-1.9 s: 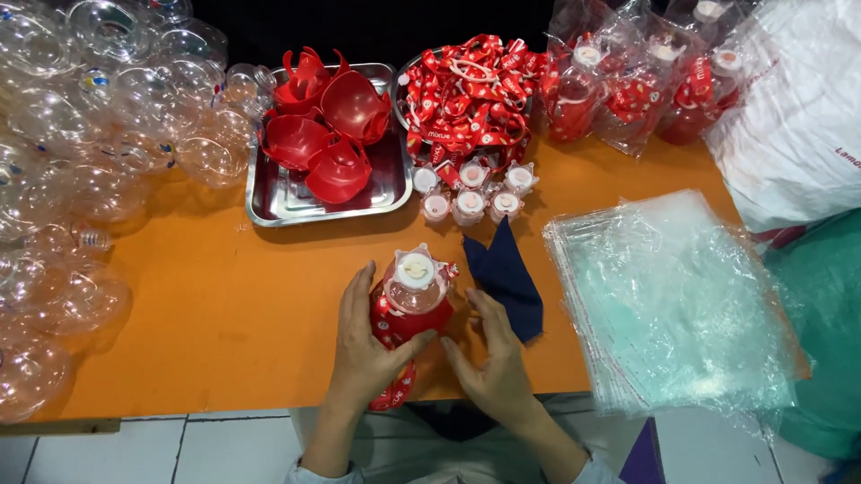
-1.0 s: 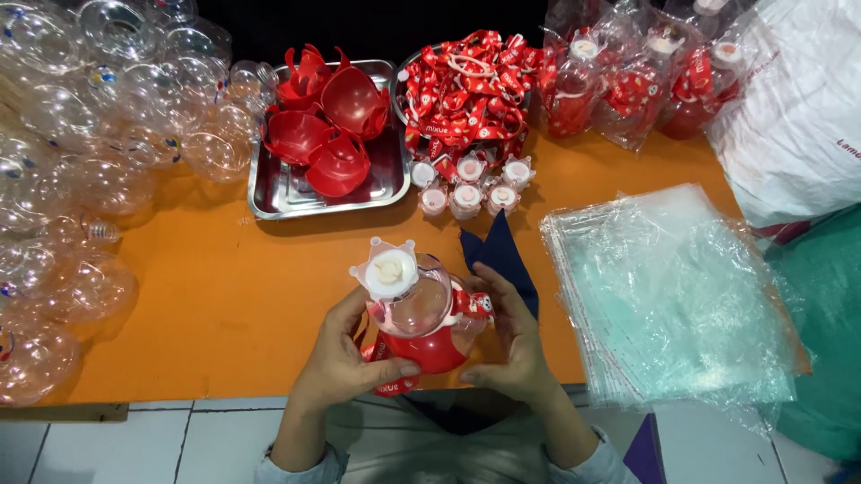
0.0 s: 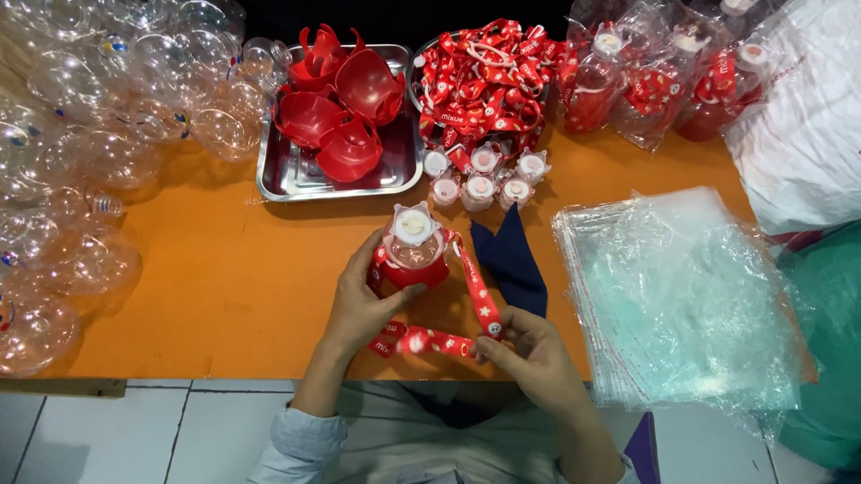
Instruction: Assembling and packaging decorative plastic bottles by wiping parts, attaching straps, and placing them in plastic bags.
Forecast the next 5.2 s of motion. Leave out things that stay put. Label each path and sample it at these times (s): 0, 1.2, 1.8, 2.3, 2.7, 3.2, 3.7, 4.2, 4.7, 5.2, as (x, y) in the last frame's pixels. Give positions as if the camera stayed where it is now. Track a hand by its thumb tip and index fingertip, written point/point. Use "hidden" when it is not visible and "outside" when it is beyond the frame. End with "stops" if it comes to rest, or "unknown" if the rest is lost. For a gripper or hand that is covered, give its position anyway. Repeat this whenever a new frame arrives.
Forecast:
clear bottle with red base, strap and white cap: (412, 253) (417, 250) (423, 254) (420, 251) (423, 251) (413, 260) (412, 261) (411, 261) (411, 265) (411, 272)
left hand: (423, 286)/(390, 226) (409, 308)/(411, 298) (406, 283)/(401, 279) (426, 320)/(418, 293) (400, 288)/(373, 259) (420, 331)/(374, 272) (455, 362)/(459, 333) (393, 321)/(398, 300) (365, 246)/(374, 249) (341, 226)/(357, 231)
right hand: (478, 342)/(481, 341) (481, 335)/(495, 331) (466, 257)/(467, 243) (455, 329)/(458, 315) (427, 408)/(431, 415) (548, 306)/(555, 271) (462, 380)/(454, 364) (452, 307)/(451, 288) (428, 206)/(427, 191) (418, 200)/(415, 208)

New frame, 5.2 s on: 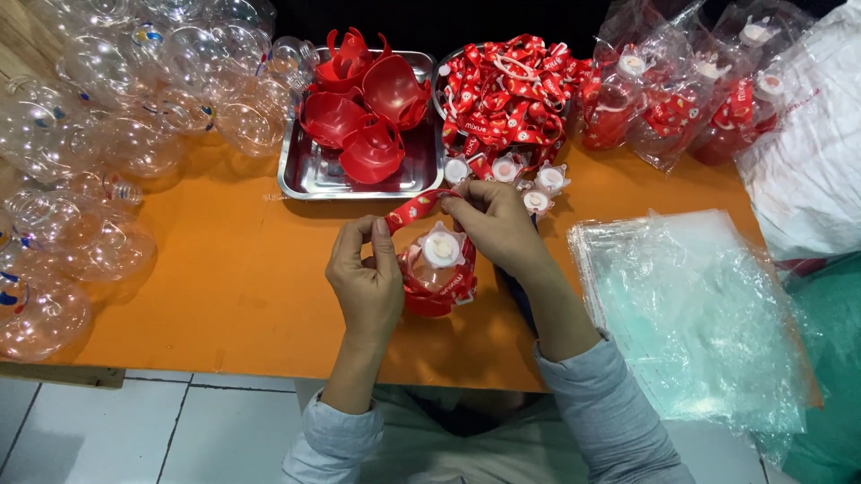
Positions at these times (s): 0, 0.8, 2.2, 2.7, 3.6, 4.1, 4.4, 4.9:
clear plastic bag: (691, 317) (691, 317) (691, 317) (691, 310) (575, 305) (514, 397) (368, 391) (327, 305)
left hand: (374, 224)/(388, 229) (452, 325)/(402, 225) (420, 340)/(402, 318) (428, 339)/(414, 321) (545, 431)/(519, 318) (458, 415)/(482, 413) (248, 358)/(302, 318) (252, 328)/(292, 300)
right hand: (448, 202)/(443, 211) (466, 251)/(453, 215) (655, 324)/(673, 306) (675, 329)/(672, 324) (530, 412)/(533, 387) (555, 369)/(562, 295) (467, 434)/(449, 420) (388, 300)/(452, 209)

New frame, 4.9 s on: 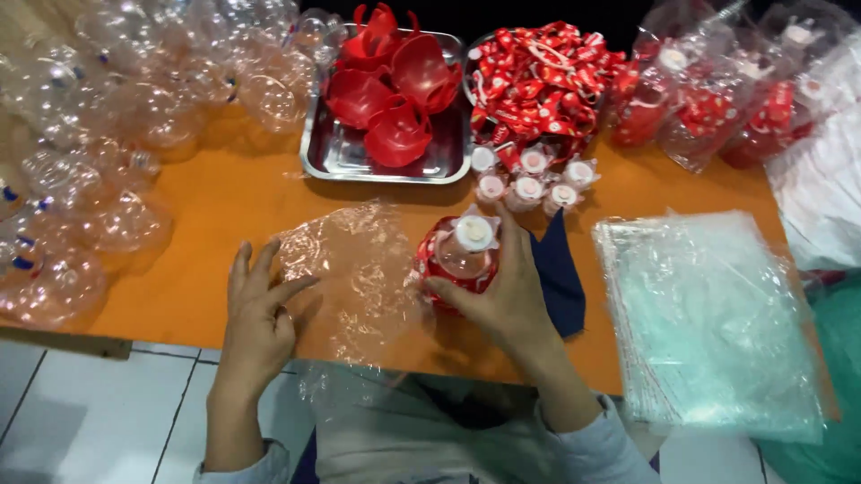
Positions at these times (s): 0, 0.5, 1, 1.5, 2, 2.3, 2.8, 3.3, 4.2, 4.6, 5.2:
clear bottle with red base, strap and white cap: (460, 257) (509, 259) (557, 286) (518, 309) (493, 326) (499, 320) (503, 295) (520, 280) (526, 271) (520, 262) (485, 267)
clear plastic bag: (352, 289) (369, 280) (404, 267) (408, 259) (434, 249) (442, 235) (467, 217) (483, 224) (507, 247) (516, 262) (484, 265)
left hand: (276, 308)/(317, 282) (414, 360)/(371, 292) (438, 330)/(425, 298) (429, 308)/(431, 296) (447, 298)/(452, 293) (471, 305)/(475, 301) (430, 315)/(428, 299) (476, 326)/(471, 303) (505, 335)/(498, 294) (470, 254)/(467, 219) (476, 285)/(435, 232)
right hand: (423, 287)/(492, 199) (493, 258)/(513, 228) (559, 296)/(595, 243) (513, 335)/(546, 263) (480, 366)/(504, 276) (474, 355)/(500, 270) (500, 308)/(535, 247) (528, 288)/(568, 256) (500, 292)/(567, 252) (503, 285)/(551, 237) (480, 271)/(502, 233)

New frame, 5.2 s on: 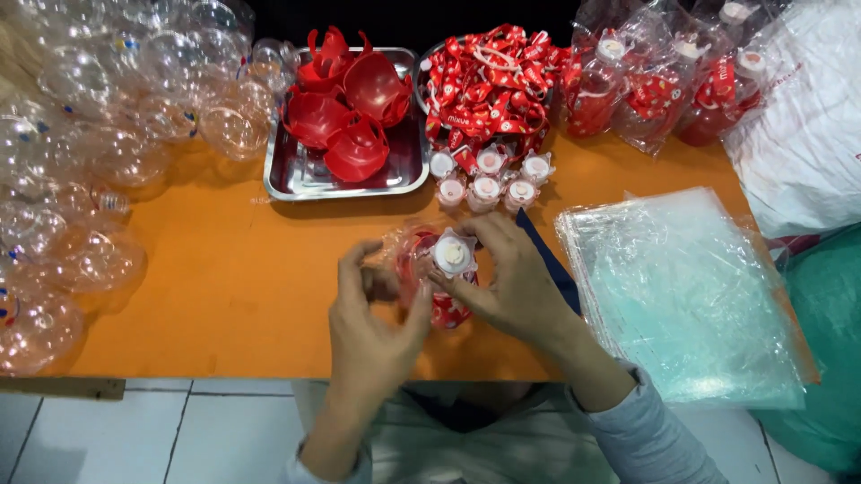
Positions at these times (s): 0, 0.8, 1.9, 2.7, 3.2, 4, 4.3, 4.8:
clear bottle with red base, strap and white cap: (441, 273) (458, 256) (457, 251) (459, 238) (451, 231) (448, 215) (440, 225) (457, 198)
clear plastic bag: (424, 272) (452, 266) (447, 259) (452, 246) (443, 242) (441, 235) (432, 246) (451, 198)
left hand: (424, 291)/(381, 245) (424, 230)/(433, 219) (426, 267)/(419, 259) (430, 250)/(426, 251) (428, 274)/(427, 294) (412, 246)/(420, 264) (400, 234)/(399, 247) (418, 206)/(415, 230)
right hand: (428, 278)/(447, 238) (438, 248)/(475, 225) (454, 244)/(463, 220) (439, 259)/(461, 198) (431, 256)/(456, 194) (434, 239)/(470, 174) (431, 256)/(454, 189) (450, 226)/(483, 168)

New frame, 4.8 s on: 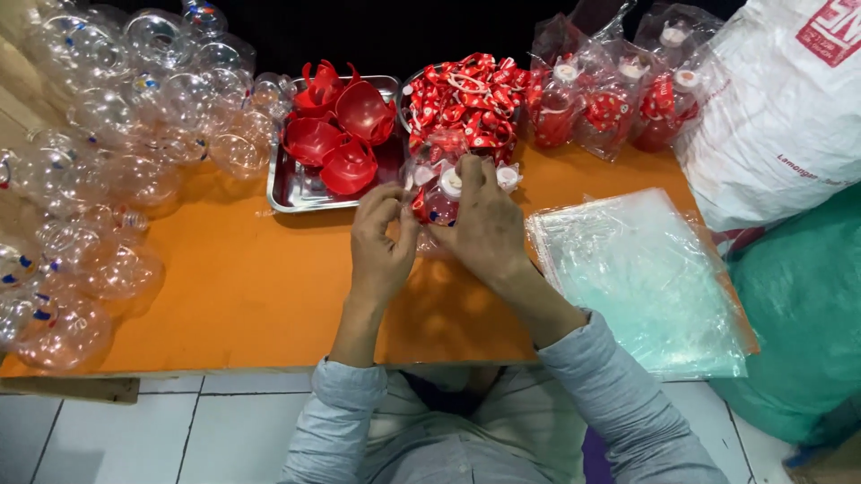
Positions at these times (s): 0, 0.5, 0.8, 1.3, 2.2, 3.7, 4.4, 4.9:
clear bottle with red base, strap and white cap: (439, 200) (440, 185) (436, 181) (434, 170) (441, 158) (422, 205) (423, 201) (426, 208)
clear plastic bag: (433, 200) (429, 190) (424, 185) (417, 174) (431, 167) (425, 213) stops
left hand: (406, 207)/(405, 227) (461, 276)/(452, 251) (460, 237)/(461, 239) (454, 226)/(449, 222) (476, 252)/(468, 255) (397, 231)/(410, 257) (405, 207)/(400, 164) (379, 181)/(397, 171)
right hand: (434, 224)/(458, 175) (420, 200)/(483, 161) (443, 179)/(500, 169) (449, 167)/(482, 168) (459, 160)/(495, 169) (423, 218)/(429, 185) (427, 198)/(425, 187) (428, 206)/(431, 190)

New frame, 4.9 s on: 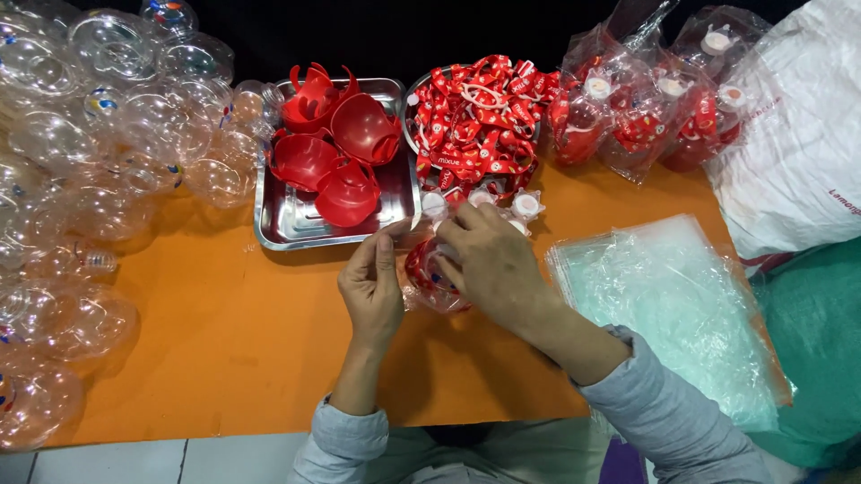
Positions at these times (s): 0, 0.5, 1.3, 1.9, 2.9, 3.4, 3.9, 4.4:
clear bottle with red base, strap and white cap: (439, 269) (441, 267) (440, 271) (441, 277) (443, 285) (451, 295) (439, 290) (487, 284)
clear plastic bag: (439, 266) (443, 265) (440, 270) (440, 277) (442, 285) (449, 296) (437, 290) (484, 284)
left hand: (383, 239)/(404, 224) (442, 367)/(396, 256) (438, 315)/(425, 258) (420, 264)/(414, 263) (403, 283)/(408, 289) (418, 315)/(426, 303) (416, 291)/(403, 251) (458, 291)/(444, 247)
right hand: (438, 258)/(443, 240) (470, 243)/(485, 181) (444, 301)/(443, 250) (441, 274)/(433, 255) (473, 284)/(468, 277) (472, 303)/(474, 286) (464, 286)/(474, 264) (531, 282)/(520, 243)

